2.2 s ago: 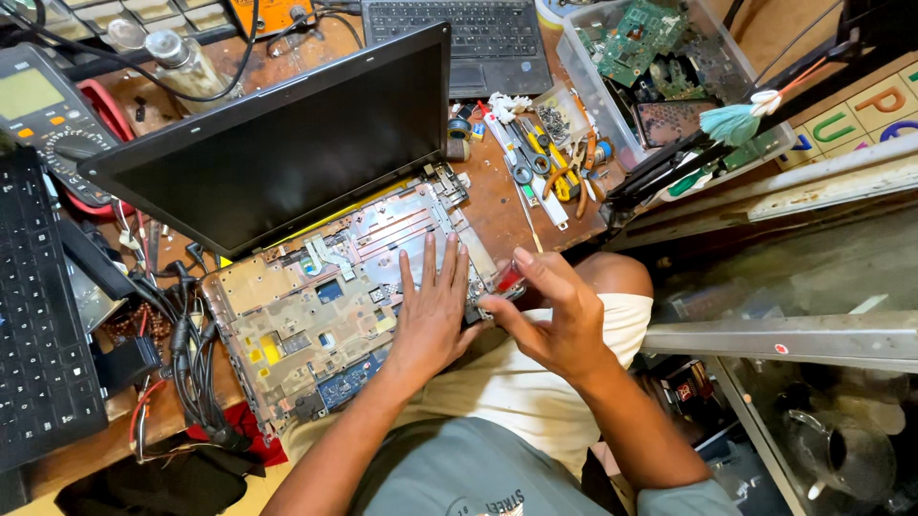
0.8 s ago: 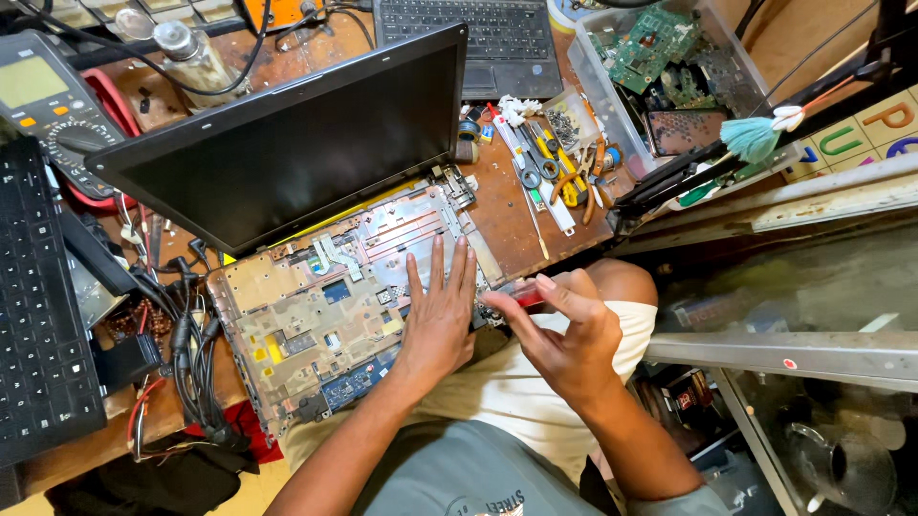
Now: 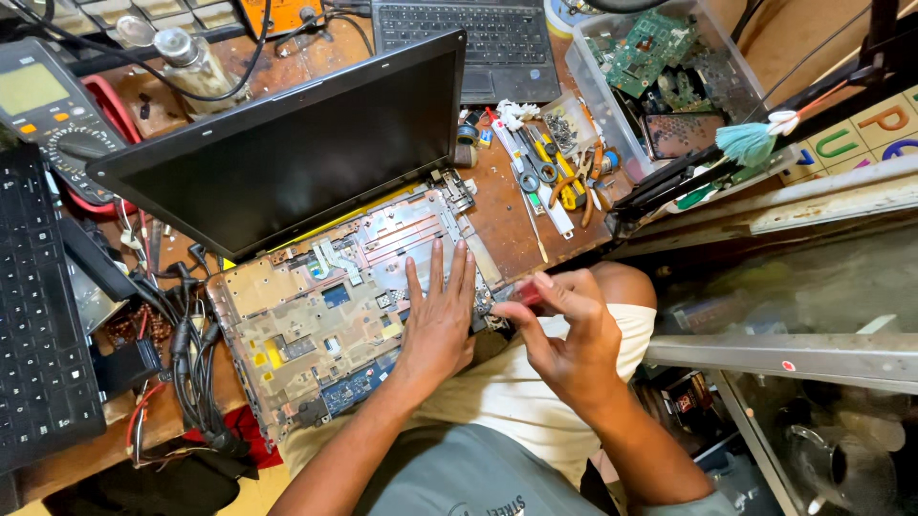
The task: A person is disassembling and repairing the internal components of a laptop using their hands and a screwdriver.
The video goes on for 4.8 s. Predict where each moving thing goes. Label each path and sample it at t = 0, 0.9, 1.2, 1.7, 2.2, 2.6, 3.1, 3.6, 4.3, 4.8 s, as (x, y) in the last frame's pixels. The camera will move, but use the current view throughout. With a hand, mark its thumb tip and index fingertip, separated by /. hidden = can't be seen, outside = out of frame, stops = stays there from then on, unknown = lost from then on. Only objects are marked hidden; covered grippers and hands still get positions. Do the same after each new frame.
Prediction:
red-handled screwdriver: (519, 298) (518, 294) (518, 290) (518, 301) (595, 263) (563, 241) (577, 241) (549, 262) (553, 268) (519, 266)
left hand: (467, 340)/(473, 255) (466, 341)/(471, 256) (465, 344)/(471, 258) (468, 342)/(470, 258) (495, 325)/(461, 255) (466, 304)/(437, 261) (451, 294)/(436, 260) (427, 286)/(433, 278) (437, 297)/(440, 296) (449, 320)/(426, 282)
right hand: (504, 305)/(539, 279) (505, 304)/(534, 273) (515, 301)/(534, 267) (495, 306)/(548, 262) (553, 240)/(554, 244) (533, 219)/(531, 227) (538, 228)/(536, 233) (518, 262)/(516, 263) (509, 273)/(509, 272) (482, 280)/(485, 282)

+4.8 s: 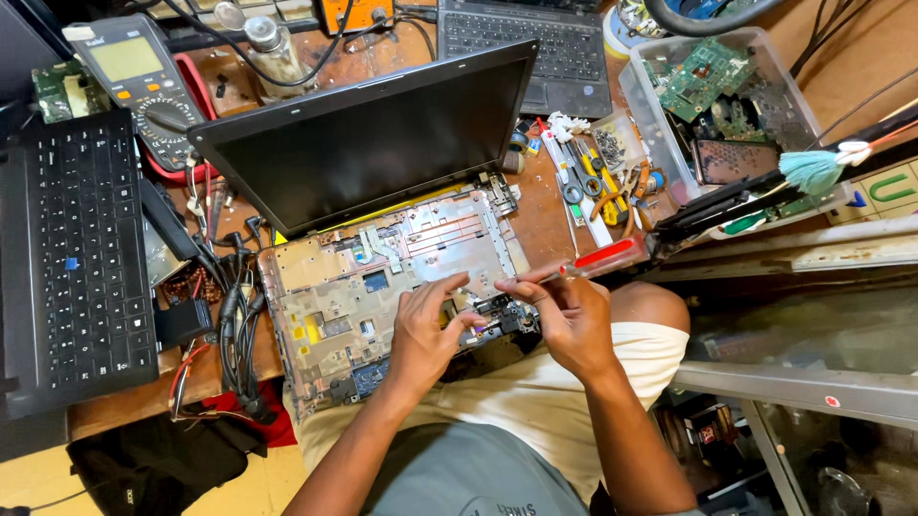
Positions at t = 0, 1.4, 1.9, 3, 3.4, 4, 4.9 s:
red-handled screwdriver: (562, 268) (538, 282) (553, 282) (524, 279) (508, 287) (504, 293) (500, 288)
left hand: (484, 315)/(466, 276) (478, 317)/(473, 304) (477, 315)/(473, 312) (479, 325)/(469, 304) (477, 325)/(469, 307) (492, 310)/(488, 310) (477, 295)/(499, 315)
right hand: (525, 277)/(527, 280) (498, 298)/(497, 299) (512, 294)/(515, 297) (491, 294)/(492, 293) (486, 299)/(485, 299) (473, 302)/(492, 303) (494, 299)/(481, 262)

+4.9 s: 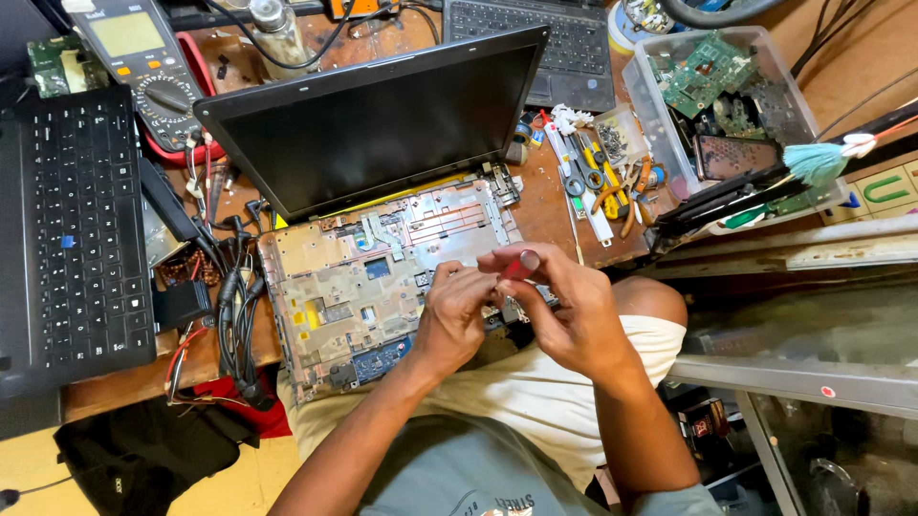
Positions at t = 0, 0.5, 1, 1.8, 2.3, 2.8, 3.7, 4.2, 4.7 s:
red-handled screwdriver: (514, 272) (509, 280) (504, 273) (517, 281) (506, 285) (608, 202) (504, 217) stops
left hand: (484, 282)/(505, 303) (489, 284)/(498, 305) (495, 286)/(504, 299) (492, 288)/(505, 296) (497, 289)/(502, 299) (458, 289)/(473, 266) (312, 297)/(317, 286) (277, 327)/(274, 310) (278, 328)/(272, 307)
right hand: (505, 283)/(495, 246) (487, 299)/(484, 240) (478, 295)/(507, 268) (499, 289)/(505, 269) (486, 286)/(494, 277) (578, 228)/(548, 244) (495, 252)/(503, 240) (490, 256)/(510, 241) (496, 256)/(514, 238)

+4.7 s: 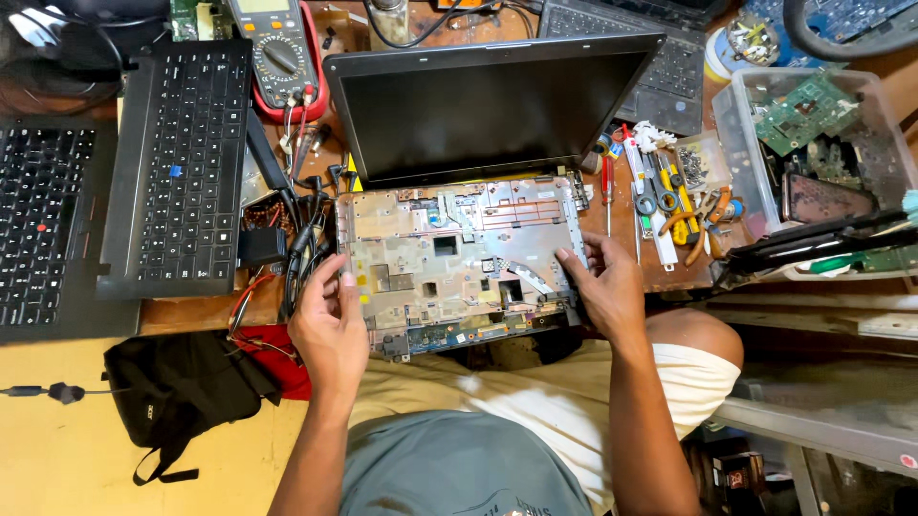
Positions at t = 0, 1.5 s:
metal laptop frame plate: (462, 258) (540, 188)
left hand: (348, 280)/(345, 260) (348, 208)/(345, 200)
right hand: (560, 254)/(579, 240) (663, 176)/(697, 174)

